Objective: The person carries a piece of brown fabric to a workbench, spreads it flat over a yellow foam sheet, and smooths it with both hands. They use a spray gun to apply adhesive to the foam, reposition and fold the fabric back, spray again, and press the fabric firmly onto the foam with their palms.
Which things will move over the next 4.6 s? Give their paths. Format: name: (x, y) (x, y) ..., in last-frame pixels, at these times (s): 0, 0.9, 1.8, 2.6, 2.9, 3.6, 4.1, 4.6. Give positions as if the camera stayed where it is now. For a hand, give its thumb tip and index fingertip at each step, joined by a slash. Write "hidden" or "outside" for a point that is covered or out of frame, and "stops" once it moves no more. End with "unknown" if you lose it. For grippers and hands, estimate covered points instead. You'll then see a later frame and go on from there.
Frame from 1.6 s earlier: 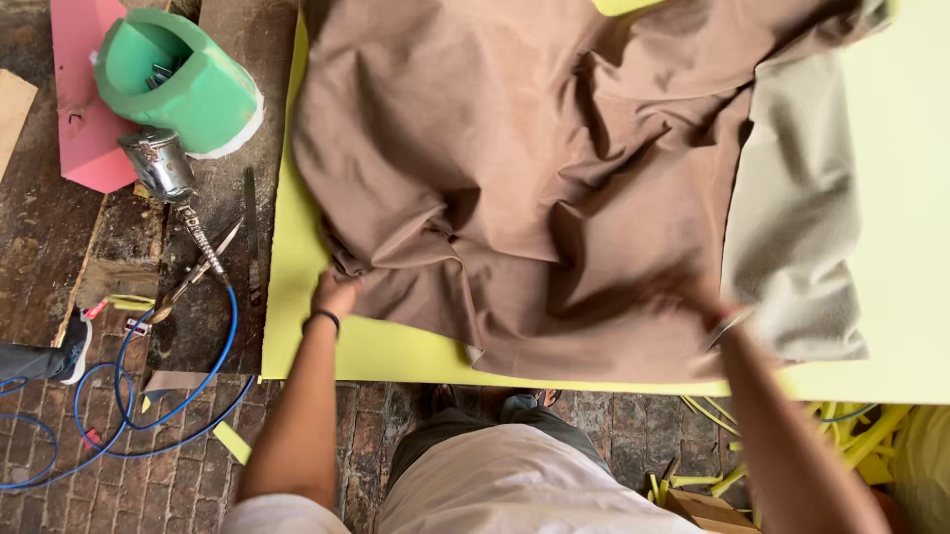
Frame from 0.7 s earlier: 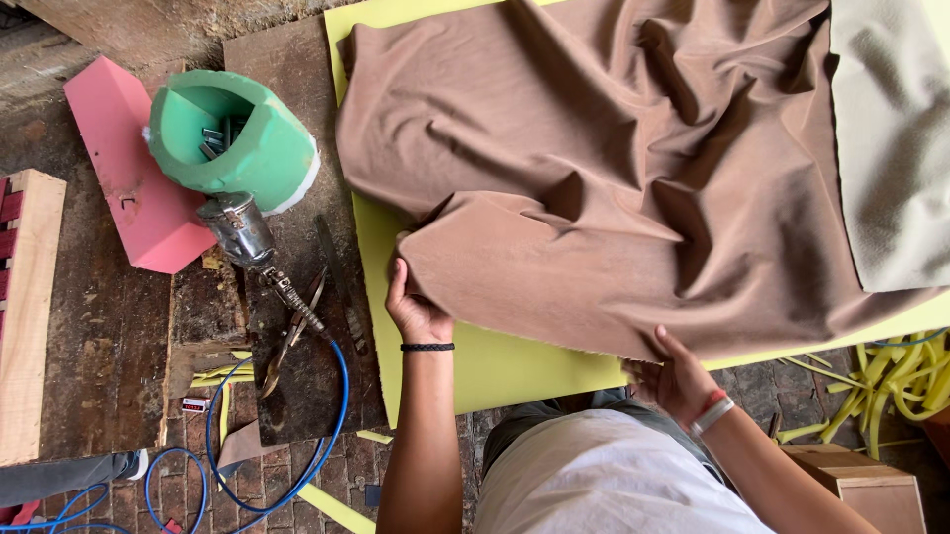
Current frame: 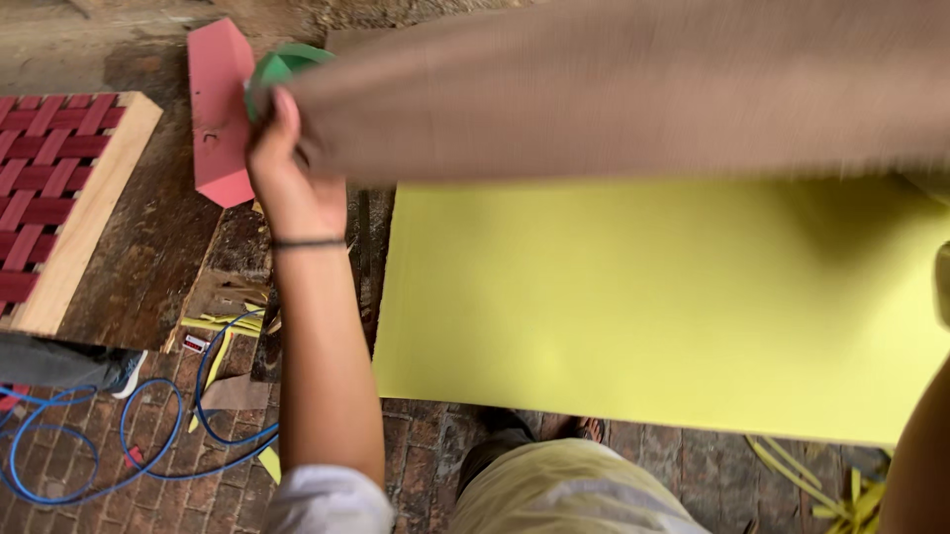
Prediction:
brown fabric: (653, 96) (597, 287) (606, 286) (590, 204) (600, 199) (555, 167) stops
left hand: (294, 107)/(301, 88) (380, 332)/(382, 340) (391, 338)/(374, 345) (448, 222)/(439, 192) (439, 135)/(439, 107) (418, 31)/(411, 39) (427, 36)/(419, 48) (500, 138)/(493, 106)
right hand: outside (733, 376)/(731, 372) (702, 401)/(704, 409) (560, 197)/(568, 194) (600, 86)/(595, 67) (606, 29)/(615, 28) (609, 40)/(622, 42) (542, 138)/(563, 107)

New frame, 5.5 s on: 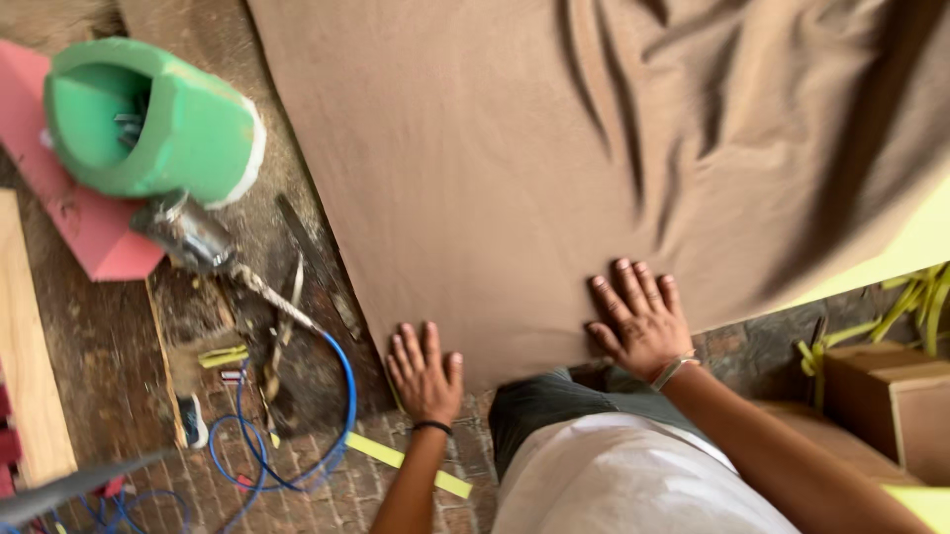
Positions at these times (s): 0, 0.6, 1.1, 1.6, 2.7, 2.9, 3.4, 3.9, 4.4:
brown fabric: (594, 171) (617, 88) (624, 22) outside (949, 57) (940, 51) (673, 50) (665, 11) outside
left hand: (456, 351)/(427, 320) (761, 259)/(755, 231) outside outside outside outside (936, 70)/(862, 70) outside outside
right hand: (594, 327)/(601, 275) outside outside outside outside outside outside outside outside

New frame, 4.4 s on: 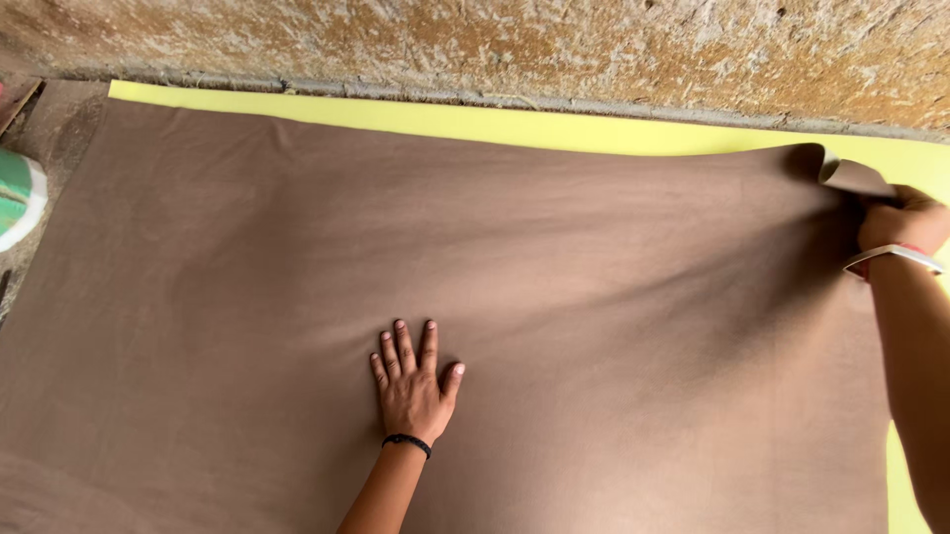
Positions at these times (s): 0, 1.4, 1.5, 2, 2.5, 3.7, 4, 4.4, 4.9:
brown fabric: (445, 326) (586, 373) (574, 382) (532, 424) (431, 391) (404, 290) (382, 283) (372, 260) (301, 261)
left hand: (460, 363)/(429, 321) (647, 245)/(642, 195) (628, 324)/(626, 264) outside outside (334, 203)/(323, 160) (228, 204)/(216, 170) (162, 137)/(140, 114) (127, 263)/(107, 229)
right hand: (862, 188)/(875, 177) (830, 501)/outside outside outside outside (365, 167)/(396, 126) (380, 167)/(407, 126) (203, 192)/(217, 152) (158, 142)/(176, 113)

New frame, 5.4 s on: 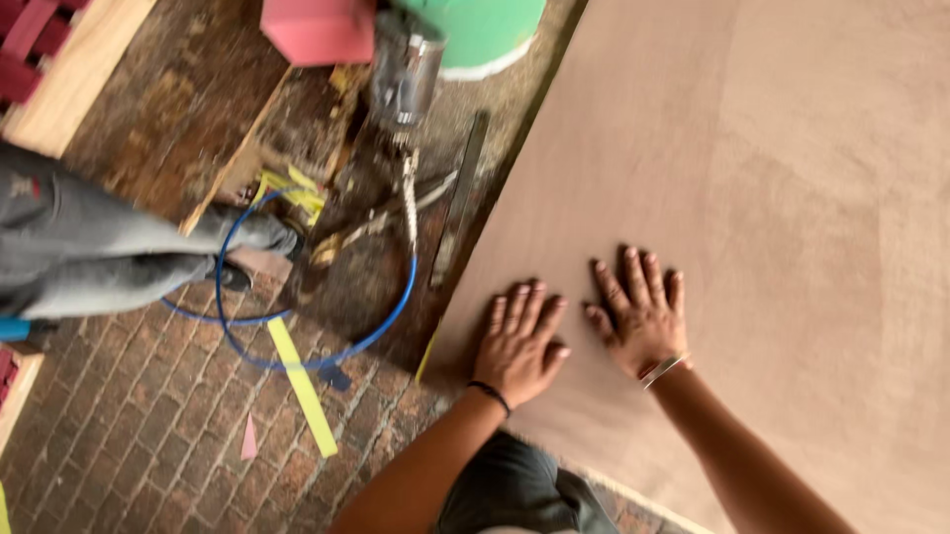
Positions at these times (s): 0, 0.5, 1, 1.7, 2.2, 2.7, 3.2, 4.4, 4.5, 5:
long metal blade: (460, 197) (464, 199) (562, 182) outside outside outside outside outside outside outside
left hand: (560, 340)/(552, 289) (456, 288)/(444, 265) (555, 279)/(551, 263) outside outside outside (948, 125)/(936, 54) outside outside outside
right hand: (590, 306)/(603, 257) (530, 461)/(532, 417) (618, 300)/(613, 282) (884, 13)/(875, 14) outside outside outside outside outside outside

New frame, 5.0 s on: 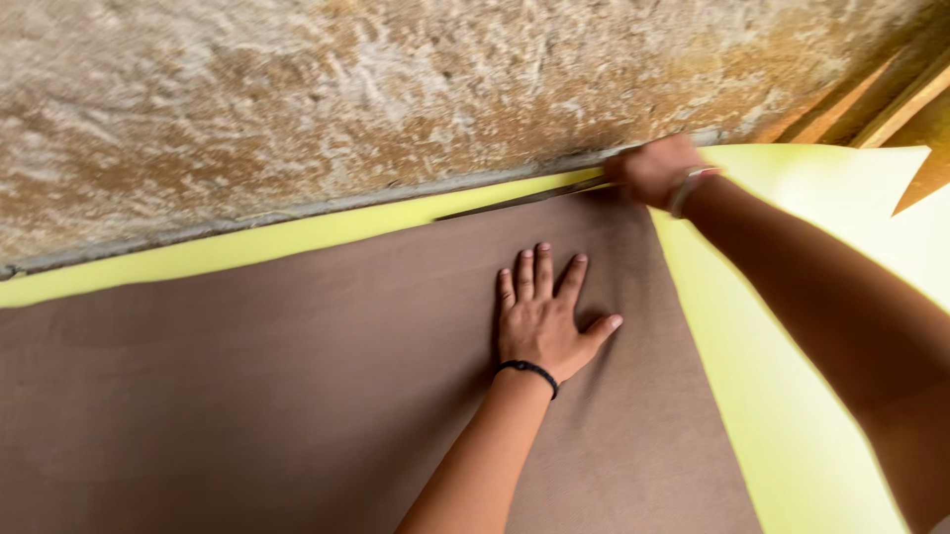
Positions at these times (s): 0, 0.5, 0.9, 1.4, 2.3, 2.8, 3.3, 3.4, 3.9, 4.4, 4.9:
brown fabric: (371, 386) (371, 386) (371, 386) (371, 386) (371, 386) (371, 386) (371, 386) (371, 386) outside outside outside
long metal blade: (530, 199) (791, 154) (676, 272) (667, 265) (696, 408) outside outside outside outside outside outside
left hand: (618, 319)/(578, 253) (642, 280)/(627, 227) (631, 246)/(619, 203) (630, 246)/(618, 203) (665, 480)/(639, 403) outside outside outside outside outside outside
right hand: (645, 179)/(616, 168) (908, 187)/(897, 182) (716, 372)/(713, 333) (694, 342)/(688, 306) outside/(742, 518) outside outside outside outside outside outside

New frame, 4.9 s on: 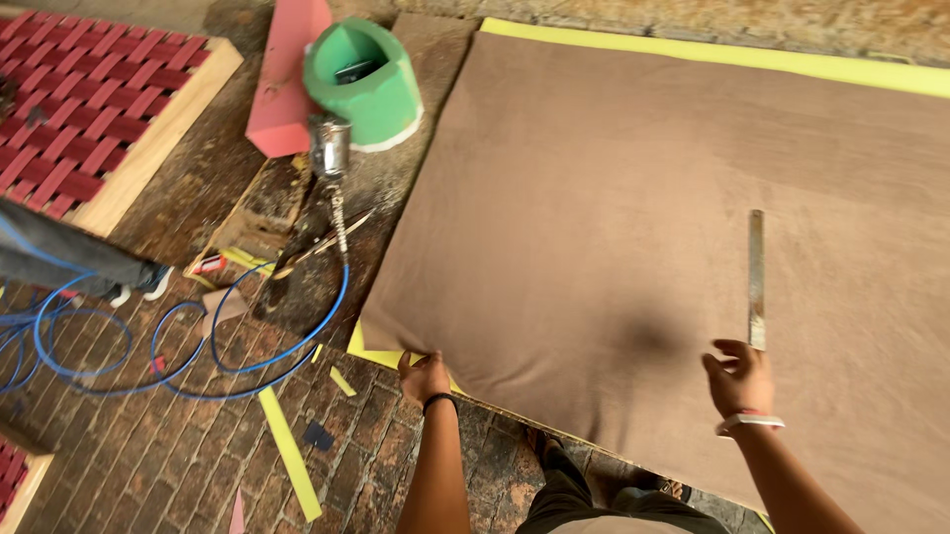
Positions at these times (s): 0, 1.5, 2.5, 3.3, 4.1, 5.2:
brown fabric: (683, 252) (917, 297) stops
metal spray gun: (332, 166) (332, 166) (400, 191) (523, 149) (535, 123) (886, 54)
blue air hose: (315, 334) (315, 334) (256, 385) (447, 379) (452, 345) (650, 351)
left hand: (444, 346)/(418, 344) (468, 366)/(459, 355) (411, 279)/(394, 260) (408, 382)/(396, 396) (410, 351)/(399, 372) (575, 399)/(573, 414)
right hand: (702, 355)/(714, 342) (576, 310)/(571, 302) (386, 266)/(407, 233) (508, 197)/(513, 195) (513, 174)/(519, 176) (811, 108)/(813, 111)

